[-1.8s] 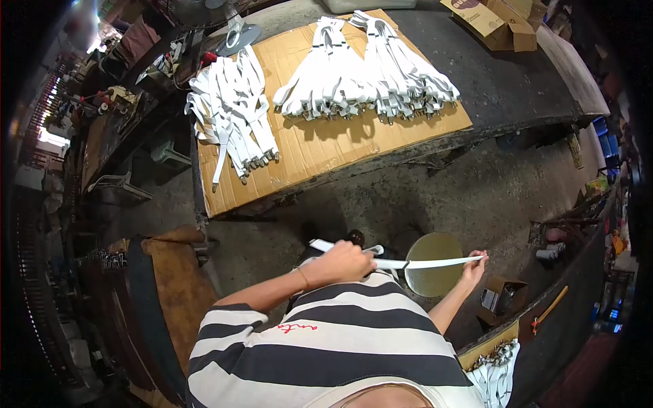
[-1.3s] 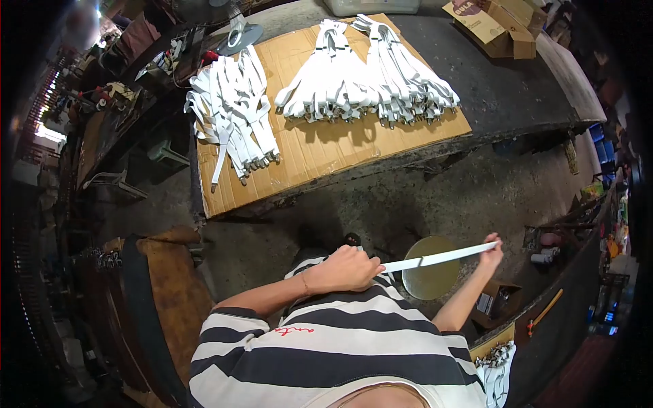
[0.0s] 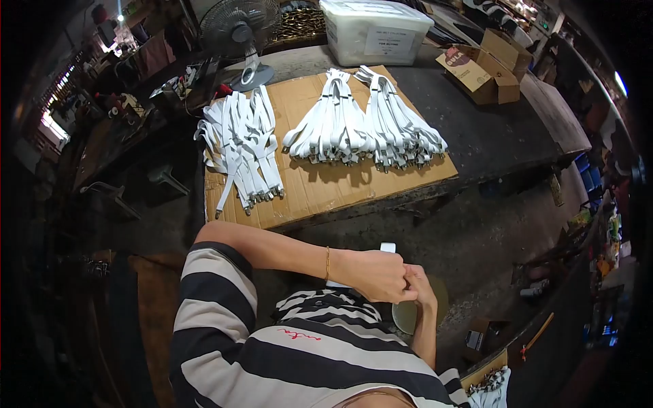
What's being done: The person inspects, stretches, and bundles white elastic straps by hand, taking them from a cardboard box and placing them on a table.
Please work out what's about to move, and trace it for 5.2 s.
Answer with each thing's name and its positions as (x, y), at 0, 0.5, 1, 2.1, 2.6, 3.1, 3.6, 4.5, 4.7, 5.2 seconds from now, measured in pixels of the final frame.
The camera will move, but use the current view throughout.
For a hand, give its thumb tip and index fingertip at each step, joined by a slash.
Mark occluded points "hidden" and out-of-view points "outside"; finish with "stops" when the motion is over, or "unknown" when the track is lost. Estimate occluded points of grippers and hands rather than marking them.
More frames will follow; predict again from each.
white elastic suspenders with metal clips: (389, 252) (392, 251) (431, 182) (358, 94) (333, 82) (326, 75) (347, 60) (332, 90) (331, 92) (331, 119)
left hand: (390, 292)/(403, 285) (382, 302)/(391, 297) (381, 195)/(382, 174) (367, 164)/(372, 160) (348, 159)/(361, 152) (332, 155)/(340, 150) (345, 140)/(350, 129) (345, 127)/(346, 130) (344, 127)/(346, 131) (341, 145)/(346, 152)
right hand: (410, 265)/(393, 270) (406, 237)/(389, 236) (459, 147)/(438, 144) (382, 4)/(367, 3) outside outside outside (336, 58)/(336, 60) (334, 62)/(334, 63) (333, 68)/(337, 72)

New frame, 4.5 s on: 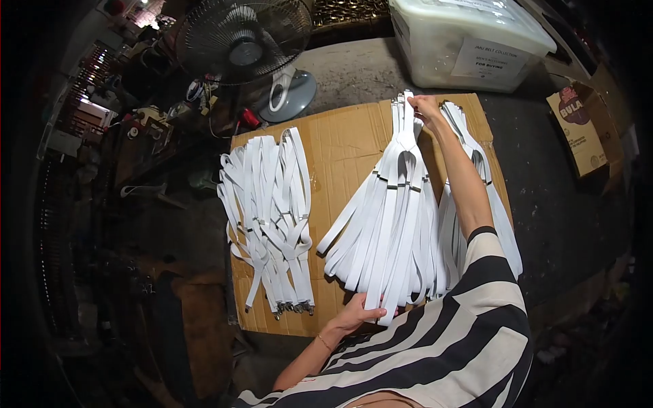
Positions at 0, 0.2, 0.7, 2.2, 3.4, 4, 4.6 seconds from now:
white elastic suspenders with metal clips: hidden hidden hidden (285, 239) (279, 287) (257, 335) (288, 385)
left hand: (387, 313)/(391, 301) (386, 309)/(392, 297) (380, 315)/(387, 309) (245, 307)/(249, 306) (269, 291)/(275, 289) (255, 346)/(275, 345) (267, 370)/(283, 366)
right hand: (408, 98)/(407, 101) (405, 100)/(405, 103) (403, 106)/(409, 110) (279, 252)/(296, 244) (280, 320)/(286, 310) (265, 355)/(269, 351) (303, 395)/(299, 393)

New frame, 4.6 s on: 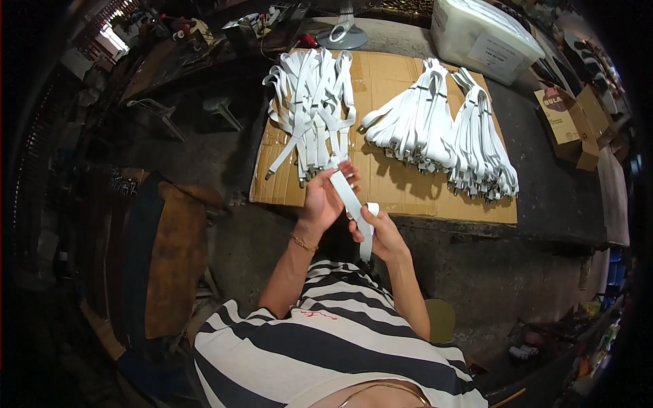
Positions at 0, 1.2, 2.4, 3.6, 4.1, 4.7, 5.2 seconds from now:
white elastic suspenders with metal clips: (347, 194) (309, 148) (297, 224) (381, 286) (426, 296) (414, 295) (406, 298)
left hand: (329, 165)/(348, 163) (266, 66)/(271, 68) (182, 43)/(183, 43) (305, 221)/(308, 226) (414, 282)/(407, 290) (425, 297)/(413, 303) (395, 303)/(384, 304)
right hand: (365, 208)/(354, 214) (343, 202)/(336, 208) (418, 343)/(422, 341) (433, 309)/(423, 311) (446, 289)/(433, 282) (450, 287)/(447, 284) (463, 305)/(463, 299)

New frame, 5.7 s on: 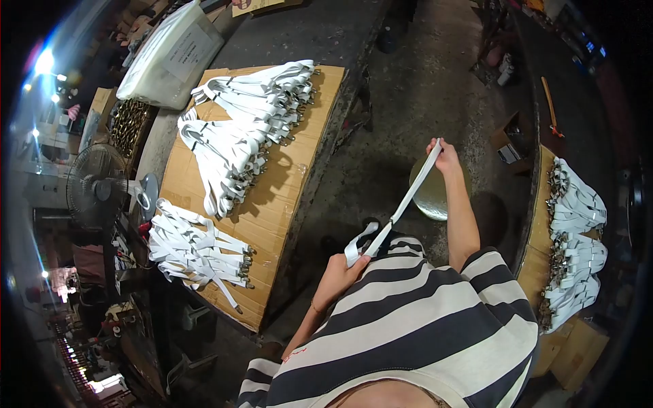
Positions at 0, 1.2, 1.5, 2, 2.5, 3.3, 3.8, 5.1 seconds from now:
white elastic suspenders with metal clips: (389, 226) (418, 310) (426, 308) (424, 258) (385, 217) (451, 296) (528, 354) hidden
left hand: (367, 258)/(360, 264) (322, 356)/(317, 349) (317, 366)/(320, 350) (351, 324)/(336, 317) (389, 247)/(372, 241) (439, 321)/(452, 319) (498, 364)/(526, 299) (571, 329)/(573, 328)
right hand: (442, 137)/(437, 139) (576, 120)/(575, 119) (597, 136)/(596, 136) (548, 123)/(546, 125) (411, 205)/(412, 204) (458, 317)/(438, 307) (551, 369)/(561, 347) unknown

